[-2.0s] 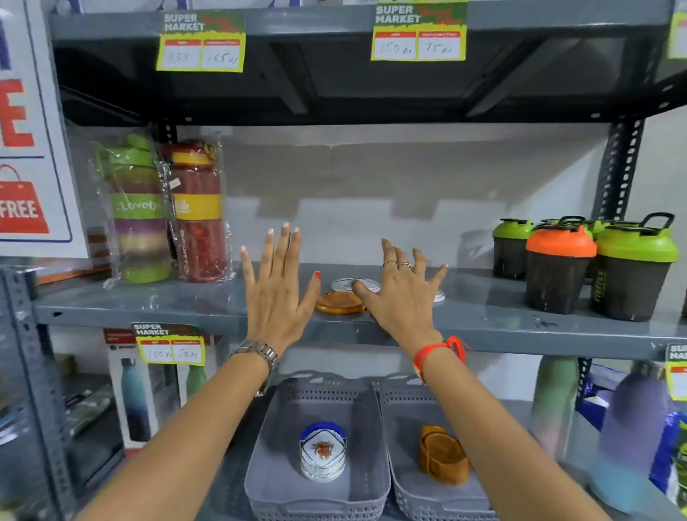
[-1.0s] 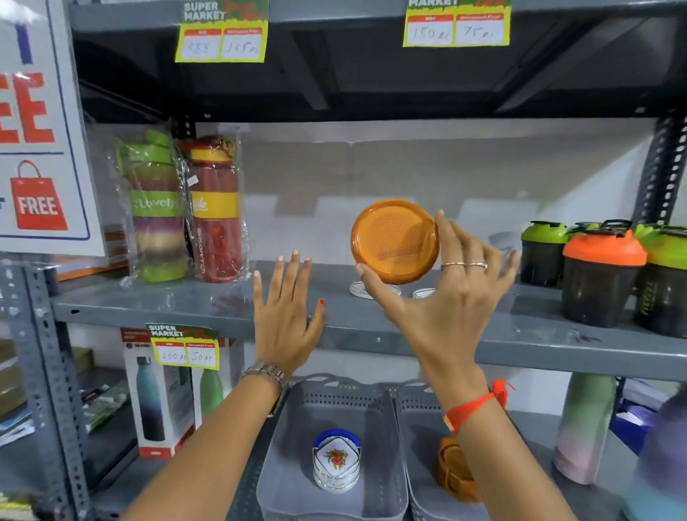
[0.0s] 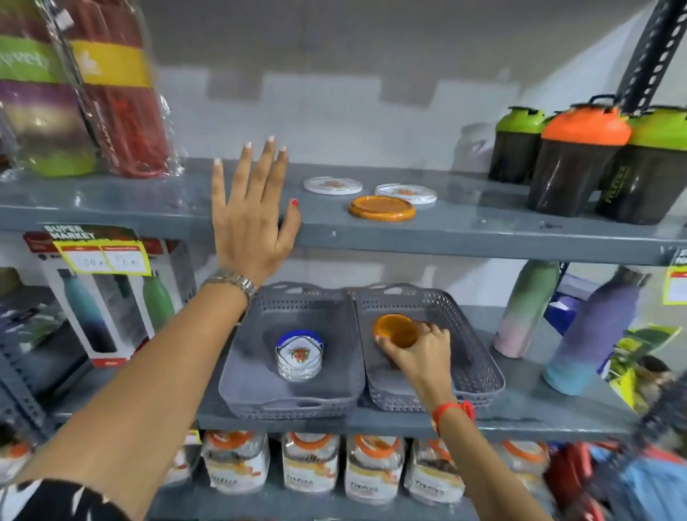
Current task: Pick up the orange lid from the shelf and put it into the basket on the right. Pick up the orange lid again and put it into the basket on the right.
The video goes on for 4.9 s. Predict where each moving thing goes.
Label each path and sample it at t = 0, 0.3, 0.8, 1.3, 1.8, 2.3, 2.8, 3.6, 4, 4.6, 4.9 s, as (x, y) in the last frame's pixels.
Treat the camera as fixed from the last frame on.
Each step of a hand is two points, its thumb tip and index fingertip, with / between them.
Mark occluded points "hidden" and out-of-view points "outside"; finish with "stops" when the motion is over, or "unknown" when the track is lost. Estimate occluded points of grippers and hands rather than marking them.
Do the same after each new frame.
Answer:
round orange lid: (395, 330) (412, 341) (407, 342) (411, 342) (420, 343) (420, 343) hidden hidden hidden hidden hidden
round orange lid: (382, 207) (382, 207) (382, 207) (382, 207) (377, 202) (383, 119) (369, 124) (397, 322) (412, 342) stops
left hand: (291, 197)/(278, 145) (288, 197)/(275, 142) (288, 197)/(275, 141) (289, 196)/(277, 147) (289, 197)/(278, 153) (291, 199)/(281, 161) (292, 198)/(278, 152) (289, 197)/(267, 137) stops
right hand: (375, 337)/(402, 341) (399, 342)/(420, 352) (404, 336)/(421, 347) (426, 259)/(436, 250) (360, 199)/(395, 201) (341, 147)/(449, 86) (321, 161)/(427, 91) (377, 329)/(413, 316) (400, 344)/(425, 344) (398, 343)/(421, 338) (418, 318)/(431, 300)

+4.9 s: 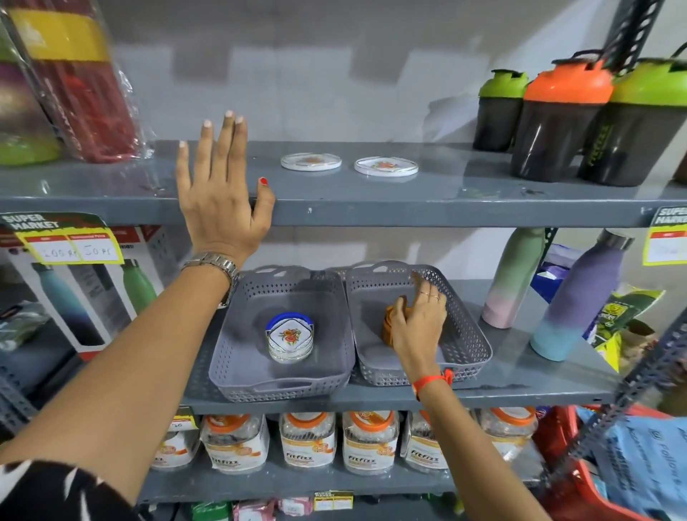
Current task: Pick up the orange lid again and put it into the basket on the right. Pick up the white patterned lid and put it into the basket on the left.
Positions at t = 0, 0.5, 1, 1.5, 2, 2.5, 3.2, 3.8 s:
white floral patterned lid: (385, 167) (385, 167) (372, 164) (359, 59) (363, 136) (289, 339) (279, 328) (276, 325)
right hand: (404, 294)/(416, 276) (379, 153)/(404, 132) (354, 165)/(401, 145) (320, 106)/(422, 40) (325, 197)/(407, 120) (265, 353)/(298, 347) (268, 340)/(297, 332) (286, 307)/(308, 301)

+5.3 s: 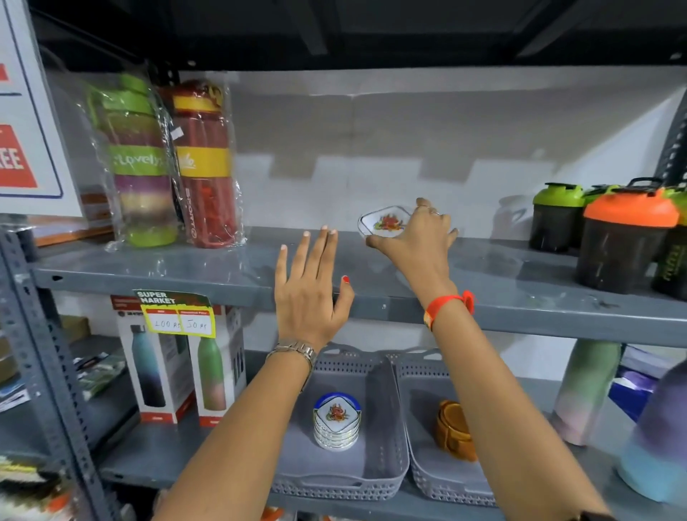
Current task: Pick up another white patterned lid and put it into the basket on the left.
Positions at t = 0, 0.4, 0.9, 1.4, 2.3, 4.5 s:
white floral patterned lid: (389, 223) (434, 189) (455, 250) (351, 439) (329, 414) (340, 413)
right hand: (366, 233)/(418, 205) (389, 226)/(486, 178) (400, 293)/(491, 230) (333, 453)/(370, 420) (312, 436)/(341, 388) (423, 423)/(458, 398)

